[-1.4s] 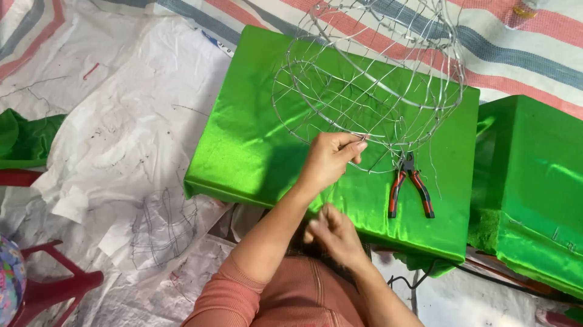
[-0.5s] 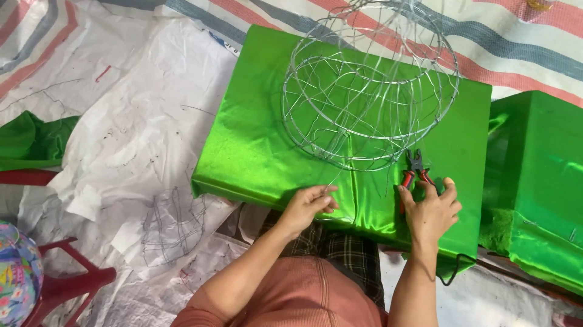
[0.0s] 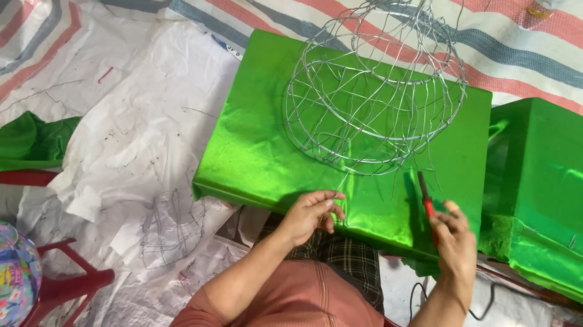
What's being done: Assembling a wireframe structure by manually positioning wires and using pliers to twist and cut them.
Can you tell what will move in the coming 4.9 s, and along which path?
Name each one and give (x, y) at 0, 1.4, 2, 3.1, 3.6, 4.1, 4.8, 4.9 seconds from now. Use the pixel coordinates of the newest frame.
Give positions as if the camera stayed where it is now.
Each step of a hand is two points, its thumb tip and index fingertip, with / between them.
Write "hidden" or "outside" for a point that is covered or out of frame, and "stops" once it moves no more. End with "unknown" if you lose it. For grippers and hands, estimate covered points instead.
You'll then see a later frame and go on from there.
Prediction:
red and black pliers: (427, 202) (342, 218) (342, 212) (339, 222) (335, 222) (339, 219) (337, 224) (336, 225)
left hand: (332, 201)/(344, 197) (319, 198)/(331, 184) (319, 196)/(329, 194) (313, 209)/(322, 205) (312, 208)/(319, 213) (312, 218)/(312, 217) (318, 211)/(318, 216) (320, 212)/(318, 219)
right hand: (433, 219)/(432, 213) (344, 249)/(331, 231) (345, 235)/(338, 233) (336, 248)/(330, 235) (334, 243)/(339, 244) (340, 240)/(343, 236) (334, 249)/(328, 237) (332, 249)/(326, 238)

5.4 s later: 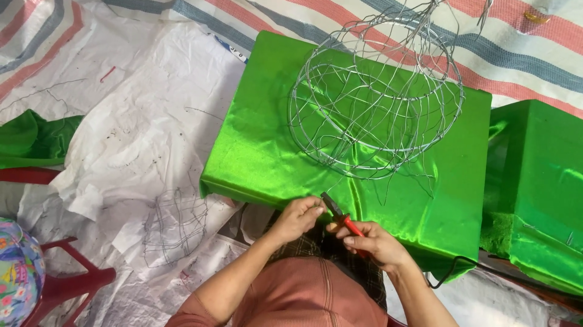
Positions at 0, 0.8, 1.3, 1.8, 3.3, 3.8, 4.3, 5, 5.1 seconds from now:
silver wire cage frame: (377, 94) (377, 94) (377, 94) (376, 96) (391, 57) (395, 54) (394, 56) (390, 68) (389, 66)
red and black pliers: (345, 220) (343, 222) (365, 224) (418, 198) (422, 204) stops
left hand: (321, 209)/(323, 215) (310, 209)/(315, 205) (326, 206)/(322, 184) (340, 176)/(346, 174) (390, 93)/(387, 100) (399, 97)/(395, 90) (394, 77)/(385, 87) (381, 118)/(384, 102) (377, 103)/(393, 86)
right hand: (346, 244)/(340, 238) (337, 239)/(334, 231) (357, 251)/(353, 239) (404, 212)/(420, 209) (366, 149)/(351, 138) (367, 146)/(361, 140) (379, 125)/(354, 126) (358, 130)/(351, 131) (353, 129)/(349, 128)

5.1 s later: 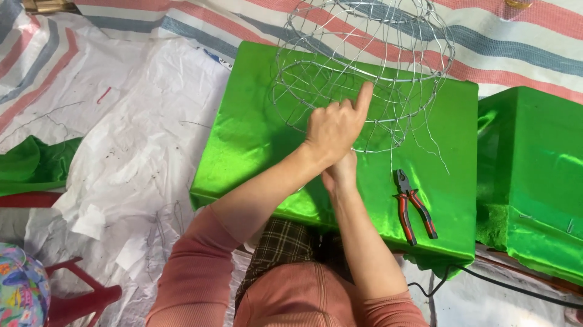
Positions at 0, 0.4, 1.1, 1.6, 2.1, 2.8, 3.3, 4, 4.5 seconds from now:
silver wire cage frame: (363, 65) (360, 64) (347, 59) (343, 61) (343, 61) (338, 87) (340, 77) (345, 70) (344, 68)
red and black pliers: (409, 202) (409, 202) (405, 198) (414, 201) (371, 213) (340, 205) (359, 176) (363, 167) (357, 160)
left hand: (352, 103)/(366, 85) (351, 101)/(359, 78) (332, 101)/(330, 54) (326, 105)/(323, 91) (323, 99)/(319, 92) (307, 142)/(306, 144) (312, 121)/(310, 129) (306, 111)/(310, 122) (295, 104)/(310, 112)
right hand: (338, 131)/(334, 129) (323, 141)/(327, 133) (405, 212)/(418, 211) (417, 216)/(416, 222) (367, 251)/(365, 229) (335, 235)/(334, 222) (376, 186)/(372, 180) (382, 177)/(381, 157) (383, 164)/(380, 151)

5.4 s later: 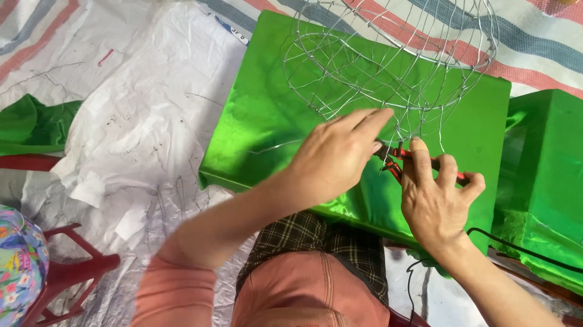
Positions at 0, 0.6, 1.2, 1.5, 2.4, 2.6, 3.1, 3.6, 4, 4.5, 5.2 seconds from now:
red and black pliers: (401, 161) (407, 160) (412, 156) (409, 154) (401, 167) (412, 156) (410, 177) (404, 169) (406, 168) (403, 174) (403, 177)
left hand: (377, 142)/(389, 110) (381, 111)/(383, 122) (388, 102)/(388, 115) (387, 100)/(386, 113) (387, 112)/(398, 112) (391, 122)/(401, 122) (387, 121)/(399, 106) (383, 123)/(396, 104) (387, 136)/(400, 117) (385, 129)/(399, 108) (388, 127)/(400, 120)
right hand: (417, 162)/(414, 160) (420, 163)/(422, 161) (436, 158)/(429, 162) (440, 158)/(425, 157) (411, 201)/(418, 198) (409, 189)/(409, 184) (420, 198)/(417, 184) (423, 187)/(415, 170) (418, 193)/(416, 179) (420, 200)/(415, 180) (423, 200)/(416, 183)

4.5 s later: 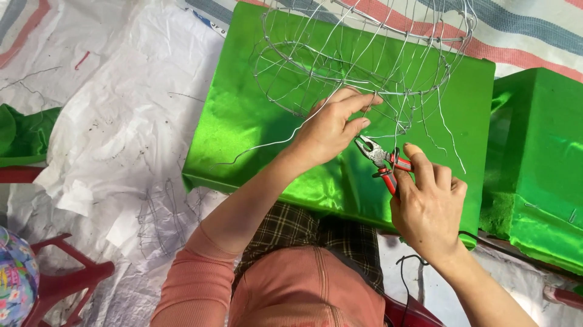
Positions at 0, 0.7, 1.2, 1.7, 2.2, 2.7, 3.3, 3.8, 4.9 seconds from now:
silver wire cage frame: (364, 51) (364, 54) (364, 57) (361, 55) (359, 54) (356, 53) (359, 54) (360, 56) (349, 89)
red and black pliers: (387, 165) (387, 168) (384, 168) (390, 177) (388, 158) (386, 160) (405, 160) (367, 180) (335, 217)
left hand: (365, 120)/(378, 99) (368, 118)/(379, 110) (366, 119)/(377, 112) (359, 114)/(372, 103) (360, 118)/(368, 110) (360, 111)/(366, 104) (362, 115)/(371, 109) (346, 113)/(358, 94) (323, 168)/(329, 165)
right hand: (406, 191)/(399, 171) (408, 190)/(400, 173) (402, 197)/(400, 189) (401, 187)/(398, 182) (421, 160)/(414, 170) (416, 171)/(416, 183) (419, 192)/(407, 181) (353, 199)/(356, 171) (328, 236)/(325, 218)

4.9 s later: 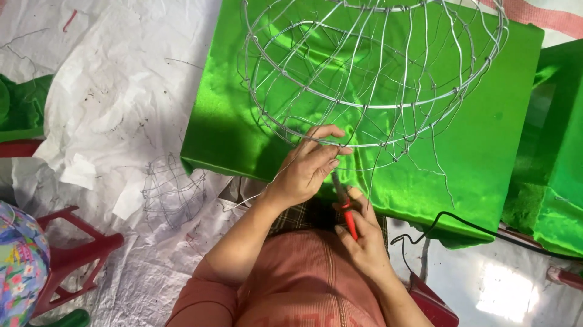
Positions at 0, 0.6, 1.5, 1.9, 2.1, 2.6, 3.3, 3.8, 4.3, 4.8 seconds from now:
silver wire cage frame: (372, 65) (373, 72) (363, 88) (364, 90) (364, 91) (364, 91) (360, 89) (356, 88) (361, 94) (361, 88)
red and black pliers: (345, 207) (346, 225) (336, 211) (338, 213) (335, 214) (338, 212) (339, 215) (337, 214) (337, 213) (349, 222)
left hand: (336, 159)/(343, 155) (334, 164)/(345, 155) (307, 182)/(320, 171) (302, 185)/(320, 171) (302, 186)/(319, 166) (304, 186)/(318, 165) (322, 176)/(323, 168) (318, 177)/(314, 179) (317, 180)/(315, 174) (321, 177)/(323, 166)
right hand: (337, 227)/(334, 208) (346, 262)/(332, 231) (334, 241)/(320, 220) (340, 244)/(327, 229) (336, 244)/(326, 231) (341, 246)/(329, 231) (344, 238)/(336, 230) (353, 241)/(348, 229) (360, 238)/(356, 224) (356, 255)/(354, 224)

